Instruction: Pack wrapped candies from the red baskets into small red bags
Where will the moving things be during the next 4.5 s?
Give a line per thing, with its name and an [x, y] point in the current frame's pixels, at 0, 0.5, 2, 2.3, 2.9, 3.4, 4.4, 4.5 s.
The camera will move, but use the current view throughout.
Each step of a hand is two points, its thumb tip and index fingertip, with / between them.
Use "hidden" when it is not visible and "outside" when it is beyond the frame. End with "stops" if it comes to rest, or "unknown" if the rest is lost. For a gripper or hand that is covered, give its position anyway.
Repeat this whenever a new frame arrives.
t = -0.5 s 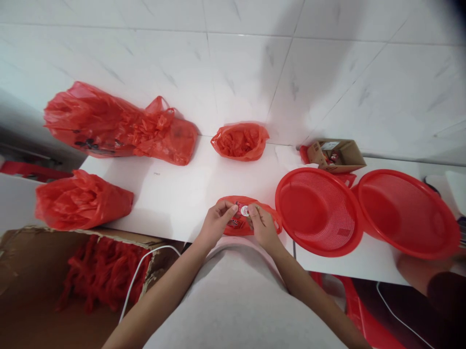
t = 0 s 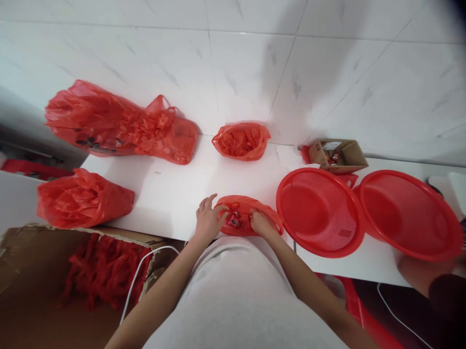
left hand: [224, 212]/[227, 209] [224, 213]/[226, 208] [241, 206]/[240, 219] [240, 207]/[239, 219] [216, 200]/[217, 199] [221, 205]/[224, 204] [235, 204]/[231, 213] [235, 204]/[232, 213]

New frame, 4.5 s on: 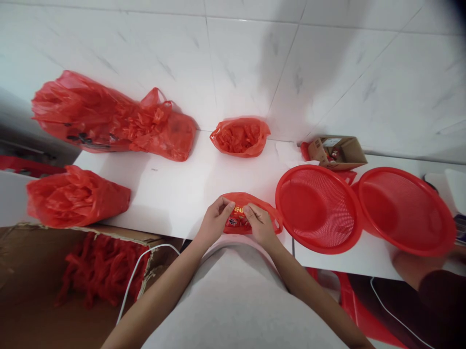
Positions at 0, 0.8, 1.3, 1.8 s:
left hand: [235, 202]/[231, 212] [217, 217]/[222, 206] [230, 205]/[233, 201] [232, 201]/[236, 217]
right hand: [245, 207]/[251, 221] [231, 209]/[228, 209] [242, 209]/[238, 201] [251, 210]/[246, 214]

